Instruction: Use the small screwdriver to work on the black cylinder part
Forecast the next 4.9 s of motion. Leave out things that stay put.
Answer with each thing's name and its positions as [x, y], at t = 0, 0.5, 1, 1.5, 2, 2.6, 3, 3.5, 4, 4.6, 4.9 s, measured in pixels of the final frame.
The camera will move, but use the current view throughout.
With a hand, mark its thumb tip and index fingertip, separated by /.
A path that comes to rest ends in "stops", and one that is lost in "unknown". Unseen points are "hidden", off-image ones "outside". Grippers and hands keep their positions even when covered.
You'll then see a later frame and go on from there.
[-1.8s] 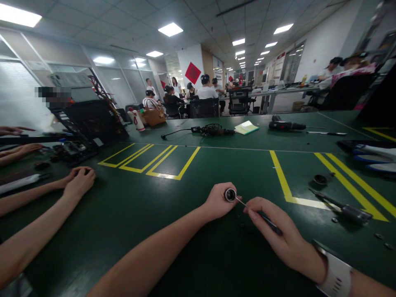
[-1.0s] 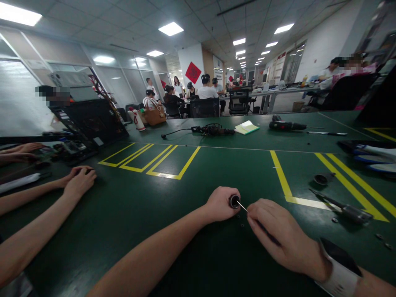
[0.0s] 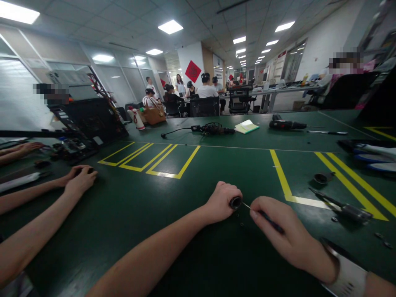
black cylinder part: [235, 202] [235, 202] [234, 201] [235, 201] [234, 200] [235, 203] [230, 196] [224, 189] [231, 183] [265, 202] [294, 211]
small purple-handled screwdriver: [263, 216] [264, 206] [260, 202] [263, 218] [259, 200] [260, 203] [266, 205] [260, 196] [251, 250] [308, 257] [323, 236]
left hand: [240, 204]/[238, 204] [237, 204]/[238, 205] [237, 203]/[238, 204] [236, 203]/[238, 203] [238, 202]/[238, 203] [237, 202]/[238, 204] [238, 203]/[236, 207] [228, 190]/[227, 191] [238, 182]/[234, 183] [277, 213]/[268, 203] [305, 228]/[293, 211]
right hand: [253, 213]/[251, 223] [258, 200]/[257, 211] [260, 196]/[260, 206] [254, 211]/[252, 221] [260, 195]/[260, 203] [261, 196]/[262, 205] [262, 199]/[265, 207] [251, 198]/[248, 200] [245, 251]/[235, 250] [317, 265]/[288, 259] [323, 233]/[304, 225]

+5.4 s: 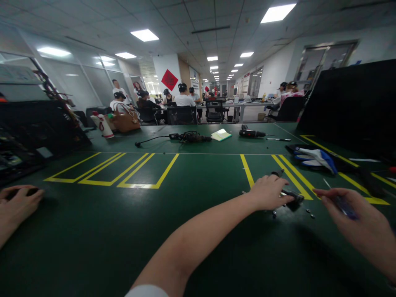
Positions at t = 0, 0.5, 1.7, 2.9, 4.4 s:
black cylinder part: [276, 193] [294, 182] [209, 190] [216, 204] [225, 215]
small purple-handled screwdriver: [341, 203] [312, 217] [247, 263] [252, 201] [252, 212]
dark metal shaft assembly: [293, 199] hidden [252, 200] stops
left hand: [295, 199]/[288, 184] [299, 187]/[296, 178] [215, 197]/[214, 184] [219, 211]/[217, 193] [228, 226]/[228, 206]
right hand: [321, 201]/[322, 198] [300, 215]/[302, 211] [244, 292]/[226, 265] [238, 197]/[241, 213] [240, 208]/[245, 227]

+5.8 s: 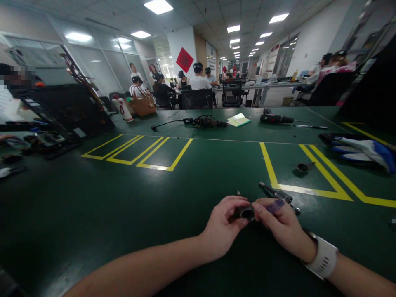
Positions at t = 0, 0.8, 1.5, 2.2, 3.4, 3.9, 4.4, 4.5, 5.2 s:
black cylinder part: [246, 214] [233, 198] [230, 203] [229, 200] [229, 201] [229, 203] [230, 202] [230, 202] [227, 199]
small purple-handled screwdriver: [270, 209] [274, 218] [278, 234] [267, 197] [265, 239] [264, 238] [261, 246] [261, 246] [275, 203]
left hand: [248, 224]/[253, 207] [235, 205]/[234, 188] [233, 203]/[233, 195] [229, 201]/[231, 190] [234, 200]/[234, 191] [234, 200]/[234, 192] [234, 200]/[234, 190] [234, 200]/[234, 190] [229, 198]/[230, 189]
right hand: [252, 204]/[260, 225] [258, 213]/[252, 220] [260, 222]/[254, 231] [253, 191]/[254, 204] [250, 229]/[241, 225] [250, 229]/[241, 227] [247, 232]/[238, 230] [248, 232]/[239, 231] [260, 199]/[254, 209]

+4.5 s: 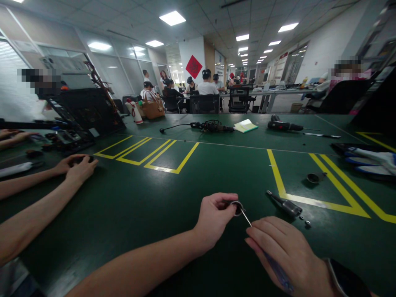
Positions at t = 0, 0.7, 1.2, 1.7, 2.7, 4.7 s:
black cylinder part: [236, 208] [233, 205] [232, 200] [233, 200] [235, 207] [228, 195]
small purple-handled screwdriver: [269, 257] [284, 213] [272, 203] [275, 202] [272, 241] hidden
left hand: [240, 206]/[240, 197] [235, 204]/[237, 195] [235, 205]/[235, 191] [234, 203]/[234, 190] [235, 204]/[241, 195] [237, 202]/[234, 190]
right hand: [255, 241]/[245, 239] [268, 208]/[262, 217] [259, 195]/[257, 208] [267, 194]/[264, 208] [258, 234]/[245, 224] unknown

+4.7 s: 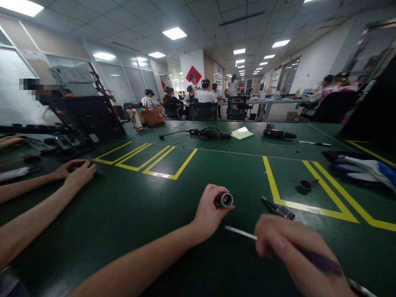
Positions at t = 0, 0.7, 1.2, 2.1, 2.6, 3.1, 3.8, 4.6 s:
black cylinder part: [224, 200] [230, 202] [229, 210] [227, 203] stops
left hand: [233, 207]/[230, 196] [239, 206]/[234, 206] [243, 216]/[235, 215] [239, 204]/[230, 208] [239, 205]/[231, 209] [240, 207]/[232, 210] stops

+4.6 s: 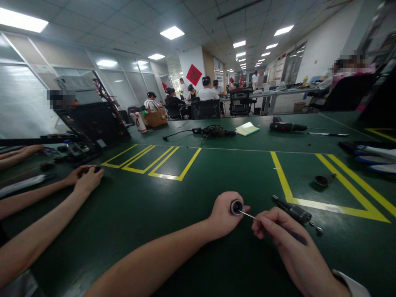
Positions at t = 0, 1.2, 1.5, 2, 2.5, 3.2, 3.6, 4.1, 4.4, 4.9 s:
black cylinder part: [236, 207] [239, 210] [243, 215] [238, 209] [239, 210] [240, 209] [237, 207] [237, 206] [241, 209] [237, 205]
small purple-handled screwdriver: [273, 228] [283, 226] [283, 229] [280, 228] [275, 219] [273, 219] [274, 220] [275, 224] [279, 229] [272, 219]
left hand: [250, 209]/[241, 212] [251, 214]/[244, 211] [254, 217]/[247, 217] [251, 212]/[243, 211] [252, 214]/[244, 212] [252, 213]/[244, 208] [250, 210]/[241, 206] [252, 211]/[242, 206] [253, 215]/[247, 210] [251, 210]/[243, 208]
right hand: [262, 216]/[259, 227] [267, 214]/[266, 230] [261, 216]/[267, 237] [266, 216]/[263, 230] [266, 206]/[267, 221] [267, 204]/[266, 214] [265, 208]/[262, 220] [263, 214]/[258, 225] [260, 218]/[264, 235] [267, 207]/[264, 220]

